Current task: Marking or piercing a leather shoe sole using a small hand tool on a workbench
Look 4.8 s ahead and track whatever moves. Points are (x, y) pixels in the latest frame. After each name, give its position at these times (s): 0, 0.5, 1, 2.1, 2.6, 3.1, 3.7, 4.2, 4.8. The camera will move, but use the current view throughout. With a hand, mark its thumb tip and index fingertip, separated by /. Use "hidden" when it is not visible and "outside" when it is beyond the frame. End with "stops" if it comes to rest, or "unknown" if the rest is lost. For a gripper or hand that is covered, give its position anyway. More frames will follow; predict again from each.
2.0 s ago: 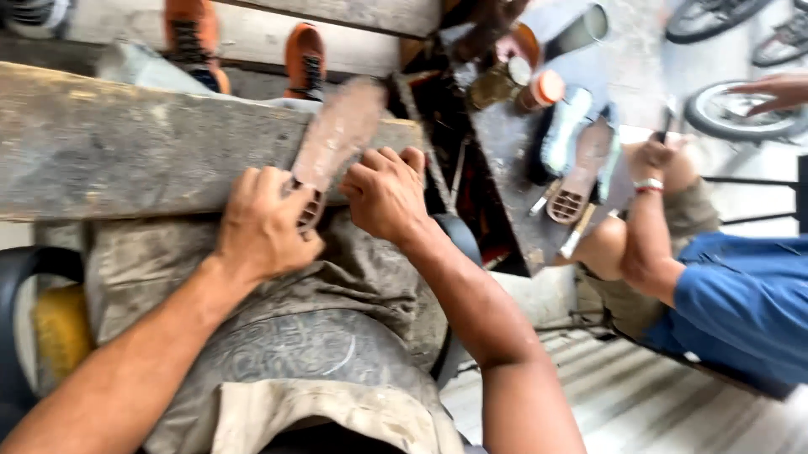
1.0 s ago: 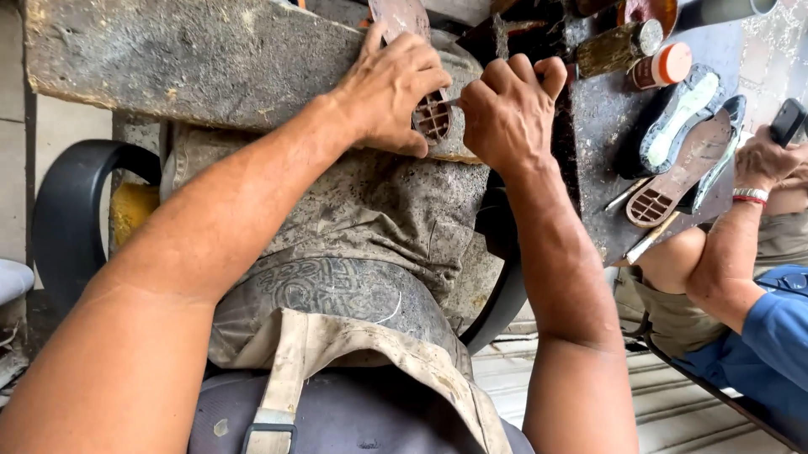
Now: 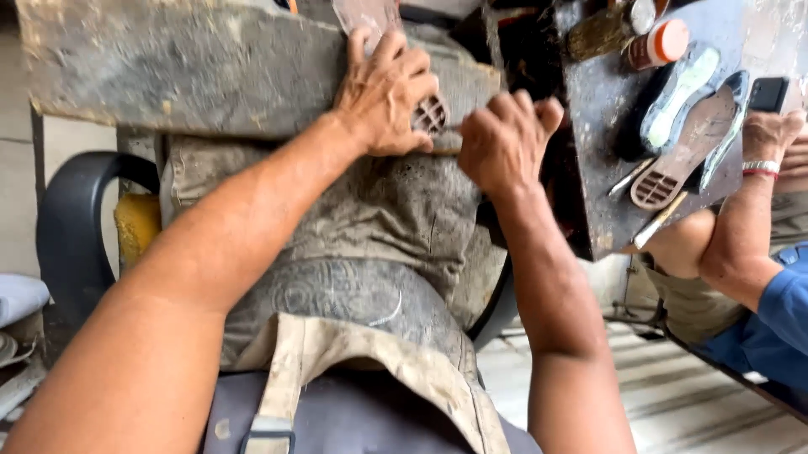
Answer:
brown shoe sole with grid heel: (391, 53) (375, 65) (360, 65) (352, 71) (342, 84) (341, 98) (341, 93) (351, 65) (354, 61)
small metal-bladed knife: (458, 129) (458, 131) (459, 132) (459, 128) (460, 119) (463, 122) (462, 117) (462, 124) (461, 112)
left hand: (436, 149)/(422, 91) (440, 144)/(414, 95) (449, 141)/(412, 93) (460, 144)/(407, 93) (435, 145)/(414, 95) (430, 140)/(417, 87) (427, 142)/(417, 94) (418, 139)/(430, 94) (419, 139)/(425, 95)
right hand: (474, 119)/(477, 135) (476, 119)/(477, 138) (477, 119)/(479, 136) (478, 116)/(477, 130) (474, 112)/(477, 124) (476, 110)/(480, 128) (477, 105)/(481, 123) (482, 107)/(481, 124) (480, 98)/(472, 112)

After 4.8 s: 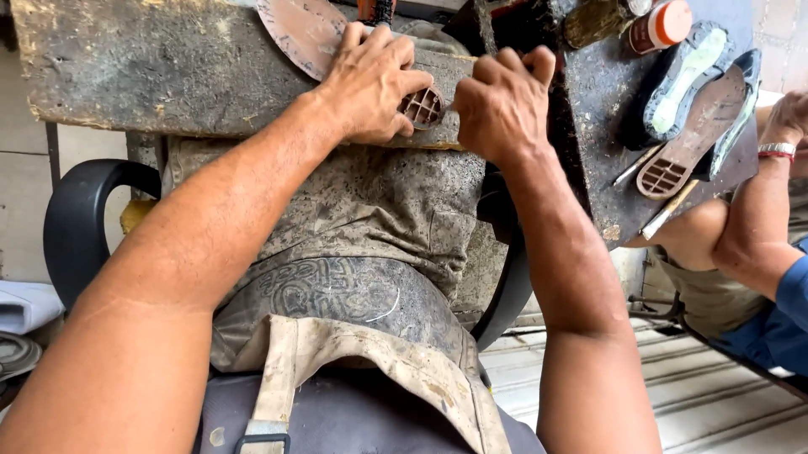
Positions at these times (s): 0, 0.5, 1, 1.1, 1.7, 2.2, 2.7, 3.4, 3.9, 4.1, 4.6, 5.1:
brown shoe sole with grid heel: (346, 61) (343, 66) (338, 112) (335, 109) (336, 111) (339, 125) (346, 126) (369, 126) (369, 126) (369, 126) (369, 126) (361, 123)
small metal-bladed knife: (454, 107) (455, 115) (466, 103) (455, 101) (456, 114) (450, 122) (450, 148) (468, 151) (475, 158) (473, 160) (477, 156) (483, 153)
left hand: (414, 135)/(420, 92) (420, 137)/(423, 90) (424, 138)/(406, 88) (425, 137)/(407, 88) (425, 138)/(404, 92) (431, 134)/(402, 97) (432, 143)/(405, 94) (579, 293)/(696, 226) unknown
right hand: (473, 92)/(466, 106) (469, 103)/(472, 122) (479, 95)/(482, 110) (471, 94)/(474, 110) (466, 96)/(472, 112) (464, 104)/(473, 122) (467, 135)/(464, 145) (474, 150)/(479, 143) (478, 155)/(487, 153) (477, 157)/(485, 155) (484, 154)/(485, 148) (487, 155)/(494, 150)

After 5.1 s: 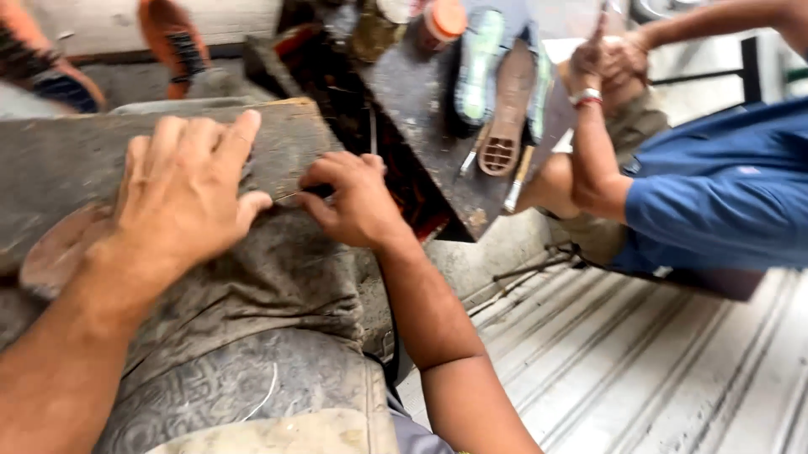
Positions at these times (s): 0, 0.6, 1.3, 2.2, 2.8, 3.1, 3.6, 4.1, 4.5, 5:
brown shoe sole with grid heel: (114, 230) (107, 233) (163, 211) (179, 221) (169, 230) (164, 233) (173, 229) (174, 234) (183, 228) (178, 226)
small metal-bladed knife: (293, 199) (261, 199) (270, 185) (205, 137) (203, 146) (205, 147) (210, 151) (252, 184) (266, 158) (216, 138)
left hand: (270, 207)/(255, 118) (259, 206)/(251, 203) (219, 173)/(177, 146) (225, 183)/(187, 133) (219, 187)/(181, 132) (204, 189)/(180, 130) (220, 185)/(180, 128) (213, 216)/(168, 116) (229, 198)/(177, 125) (226, 198)/(184, 125)
right hand: (298, 200)/(304, 192) (255, 202)/(254, 193) (277, 184)/(265, 185) (202, 130)/(222, 130) (211, 131)/(222, 139) (212, 124)/(221, 131) (217, 131)/(230, 143) (238, 179)/(254, 184) (270, 160)/(257, 153) (228, 135)/(216, 132)

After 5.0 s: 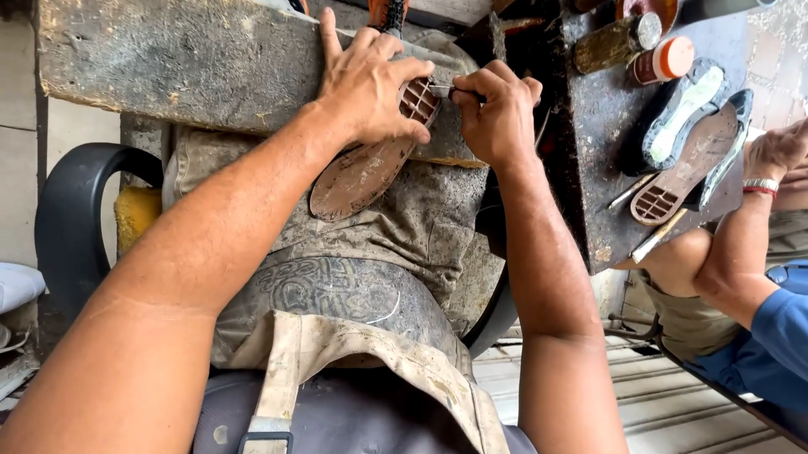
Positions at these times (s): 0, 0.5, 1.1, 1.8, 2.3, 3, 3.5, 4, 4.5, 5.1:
small metal-bladed knife: (451, 92) (452, 96) (444, 109) (445, 106) (446, 105) (454, 87) (452, 95) (441, 111) (443, 116) (446, 100)
right hand: (461, 93)/(454, 87) (461, 95)/(458, 104) (464, 104)/(456, 111) (464, 112)/(460, 123) (463, 118)/(455, 126) (473, 88)/(459, 94) (475, 88)/(465, 99) (465, 116)/(456, 119) (464, 125)/(456, 127) (468, 110)/(462, 120)

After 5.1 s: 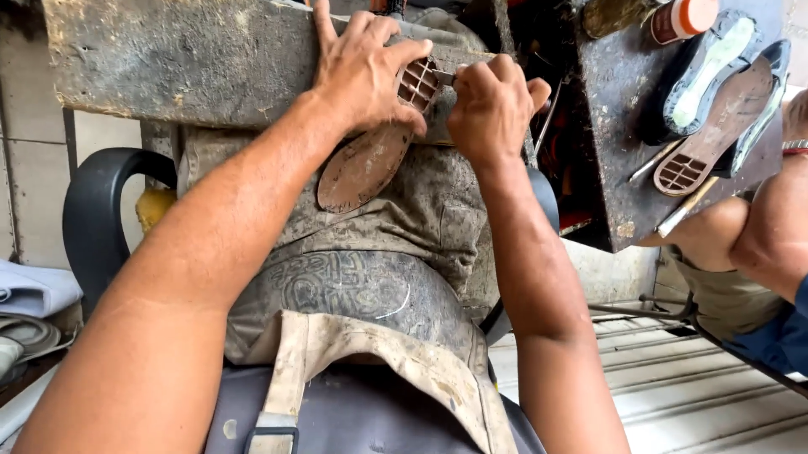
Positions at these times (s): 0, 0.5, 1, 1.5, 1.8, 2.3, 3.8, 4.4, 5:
brown shoe sole with grid heel: (384, 135) (385, 128) (392, 129) (388, 97) (379, 66) (374, 71) (363, 77) stops
small metal-bladed knife: (448, 78) (450, 75) (458, 137) (453, 109) (430, 56) (400, 15) (396, 15) (394, 31) (398, 35)
left hand: (430, 134)/(429, 45) (430, 130)/(430, 42) (443, 98)/(427, 48) outside outside outside (397, 71)/outside (396, 76)/outside (396, 78)/outside
right hand: (471, 87)/(466, 97) (468, 87)/(461, 89) (464, 146)/(460, 144) (448, 115)/(450, 108) (431, 63)/(433, 52) (411, 23)/(408, 20) (413, 25)/(411, 21) (408, 34)/(405, 29) (410, 35)/(408, 30)

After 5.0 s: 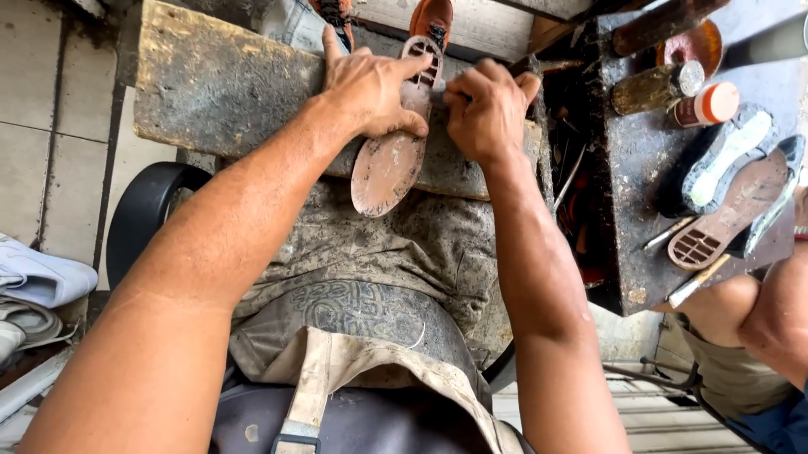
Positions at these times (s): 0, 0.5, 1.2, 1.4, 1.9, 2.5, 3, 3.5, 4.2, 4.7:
brown shoe sole with grid heel: (403, 129) (401, 131) (401, 131) (401, 125) (404, 130) (407, 134) (407, 129) (407, 122) (397, 119) (398, 111)
small metal-bladed knife: (442, 95) (435, 105) (434, 102) (432, 119) (422, 163) (416, 195) (439, 103) (406, 196) (383, 140) (398, 149)
left hand: (436, 132)/(430, 58) (430, 135)/(428, 59) (428, 156)/(427, 59) (423, 165)/(427, 57) (408, 178)/(427, 54) (402, 181)/(428, 54) (410, 181)/(426, 57) (403, 181)/(428, 53) (370, 152)/(355, 48) (377, 147)/(349, 59)
right hand: (452, 96)/(452, 92) (457, 98)/(447, 105) (455, 107)/(451, 123) (449, 120)/(444, 128) (450, 149)/(442, 162) (441, 190)/(432, 196) (460, 110)/(450, 125) (430, 188)/(415, 197) (407, 132)/(398, 129) (396, 141)/(387, 139)

